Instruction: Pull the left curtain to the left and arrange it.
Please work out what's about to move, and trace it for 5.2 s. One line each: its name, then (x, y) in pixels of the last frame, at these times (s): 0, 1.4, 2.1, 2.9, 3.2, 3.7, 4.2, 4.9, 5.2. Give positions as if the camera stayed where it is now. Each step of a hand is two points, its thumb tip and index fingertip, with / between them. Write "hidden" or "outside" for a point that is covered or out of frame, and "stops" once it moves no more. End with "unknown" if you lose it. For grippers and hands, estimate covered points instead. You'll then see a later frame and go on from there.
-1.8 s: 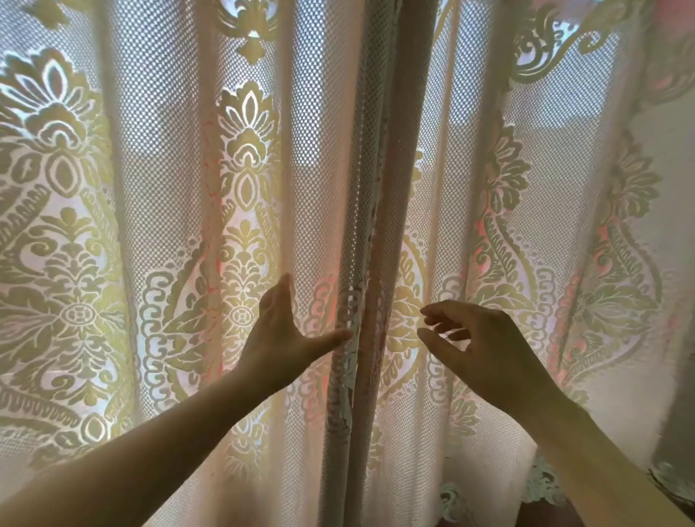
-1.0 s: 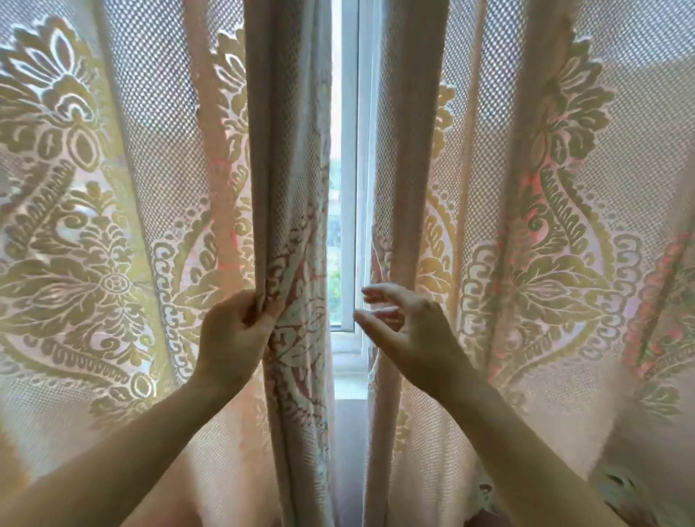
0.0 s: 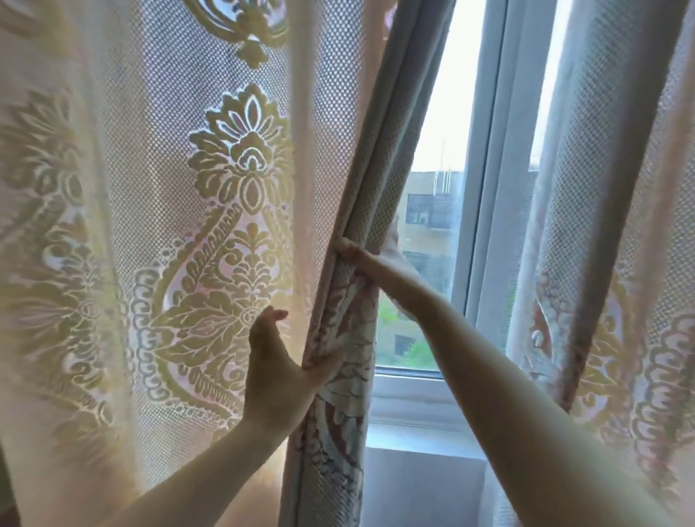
pink patterned curtain: (212, 261) (102, 255) outside outside outside outside outside outside outside
left hand: (342, 354)/(287, 311) (231, 294)/(222, 318) (69, 282)/(26, 312) outside outside outside outside outside outside
right hand: (331, 247)/(377, 213) (186, 191)/(222, 155) outside/(78, 131) outside outside outside outside outside outside

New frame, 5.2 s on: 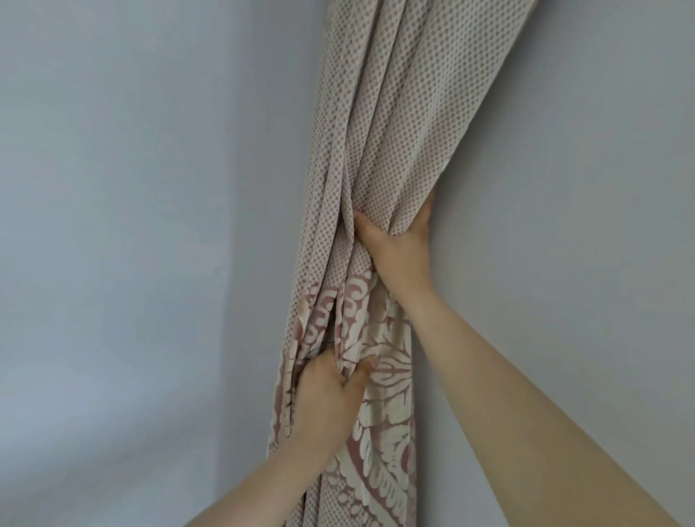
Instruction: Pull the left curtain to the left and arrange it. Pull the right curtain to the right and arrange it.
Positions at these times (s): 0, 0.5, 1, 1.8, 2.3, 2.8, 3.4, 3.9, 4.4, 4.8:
pink patterned curtain: (353, 250) (332, 272) (413, 326) (559, 471) (491, 394) (316, 291) (316, 291) (316, 291) hidden hidden
left hand: (374, 352)/(372, 338) (359, 351)/(355, 336) (456, 481)/(431, 428) outside outside outside (324, 424)/(326, 399) (338, 477)/(343, 444) unknown
right hand: (350, 207)/(419, 173) (336, 231)/(391, 201) (441, 301)/(445, 259) (626, 473)/(652, 377) (669, 467)/outside (623, 512)/(610, 473) (402, 429)/(403, 410) outside/(441, 517) unknown

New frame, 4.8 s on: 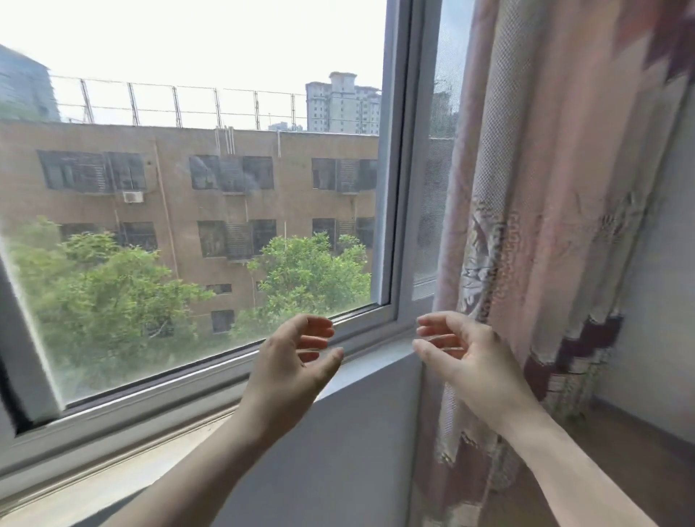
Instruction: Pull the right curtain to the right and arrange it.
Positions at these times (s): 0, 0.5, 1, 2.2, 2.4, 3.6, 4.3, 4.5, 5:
pink patterned curtain: (538, 239) (538, 239) (538, 239) (638, 267) (647, 270) (684, 258) outside outside outside
left hand: (341, 351)/(334, 329) (421, 318)/(411, 294) (464, 308)/(453, 282) (619, 311)/(625, 320) (637, 310)/(634, 315) (681, 300)/(664, 284) (691, 286)/(687, 282) outside/(694, 284) outside
right hand: (414, 345)/(414, 326) (482, 315)/(486, 298) (516, 316)/(539, 293) (603, 247)/(692, 224) (629, 247)/(651, 231) (656, 242)/(679, 239) (682, 238)/outside (690, 236)/outside outside

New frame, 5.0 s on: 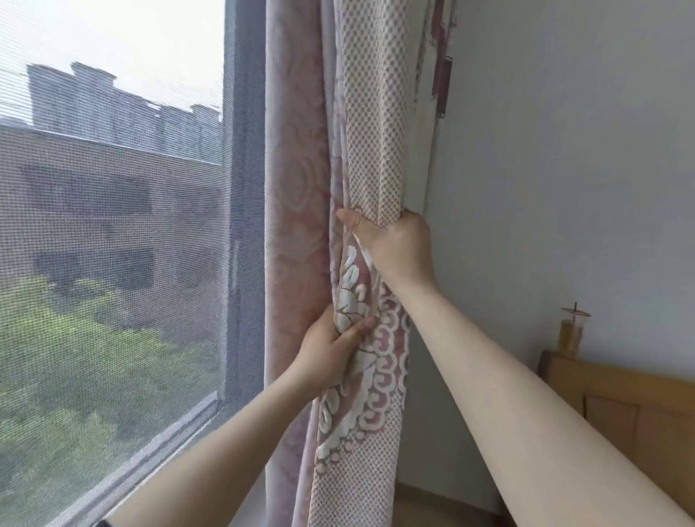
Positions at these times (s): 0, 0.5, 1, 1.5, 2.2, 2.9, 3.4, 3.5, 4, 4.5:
pink patterned curtain: (342, 261) (425, 265) (474, 271) (484, 263) (468, 233) (460, 222) (454, 221) (452, 221) stops
left hand: (375, 316)/(369, 299) (436, 308)/(358, 257) (492, 305)/(459, 271) (480, 283)/(479, 275) (457, 253)/(442, 243) (455, 239)/(441, 230) (452, 235)/(443, 226) (451, 235)/(441, 225) (452, 231)/(441, 223) (452, 229)/(444, 223)
right hand: (338, 211)/(377, 242) (432, 230)/(448, 250) (472, 243)/(471, 256) (481, 250)/(482, 258) (471, 222)/(476, 215) (462, 211)/(462, 210) (456, 210)/(455, 211) (454, 210)/(454, 210) (457, 208)/(456, 209) (464, 208)/(461, 207)

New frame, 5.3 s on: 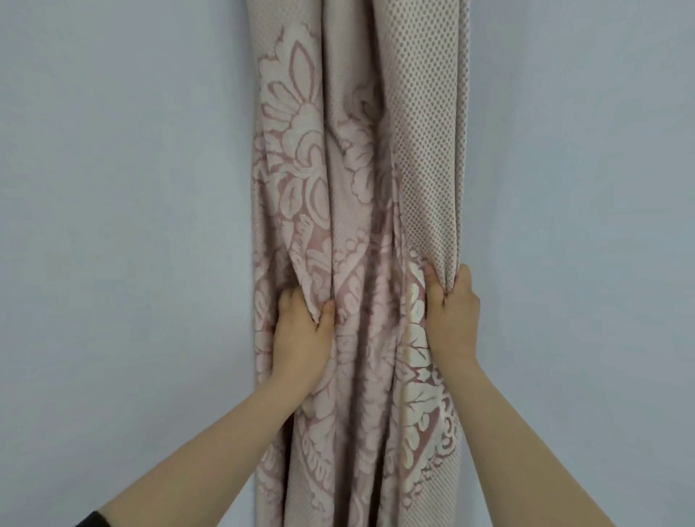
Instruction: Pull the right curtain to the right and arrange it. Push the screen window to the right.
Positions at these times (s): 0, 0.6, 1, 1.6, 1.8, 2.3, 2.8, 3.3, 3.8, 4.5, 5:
pink patterned curtain: (358, 261) (317, 234) (379, 215) (393, 224) (375, 223) (324, 251) (167, 264) hidden hidden hidden hidden
left hand: (328, 300)/(315, 285) (321, 262)/(229, 186) (374, 230)/(344, 198) (363, 236)/(348, 209) (340, 241)/(324, 212) (289, 326)/(240, 251) (72, 465)/(10, 321) unknown
right hand: (428, 262)/(440, 284) (346, 292)/(378, 281) (387, 277)/(427, 230) (394, 274)/(408, 244) (373, 280)/(389, 252) (317, 328)/(359, 292) (153, 436)/(244, 355) unknown

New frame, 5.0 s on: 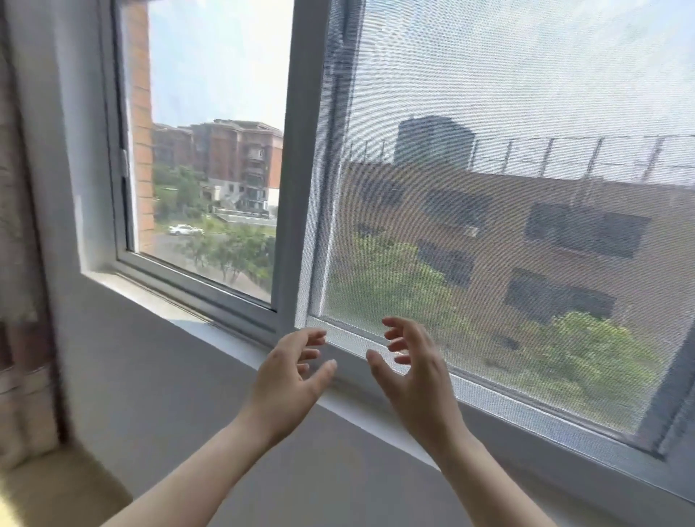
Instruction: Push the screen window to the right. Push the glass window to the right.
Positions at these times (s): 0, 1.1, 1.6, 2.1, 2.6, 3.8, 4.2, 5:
gray-framed mesh screen window: (505, 217) (505, 217) (365, 222) (362, 226) (353, 226) (342, 219) (342, 219) hidden
left hand: (333, 361)/(329, 329) (249, 274)/(248, 261) (272, 275)/(271, 264) (288, 272)/(278, 264) (293, 268)/(280, 266) (235, 275)/(229, 265) (126, 254)/(127, 244) (74, 219)/(74, 209)
right hand: (368, 355)/(379, 324) (262, 246)/(263, 237) (271, 225)/(280, 230) (273, 225)/(281, 230) (275, 226)/(281, 232) (245, 238)/(252, 239) (164, 229)/(172, 230) (113, 202)/(120, 204)

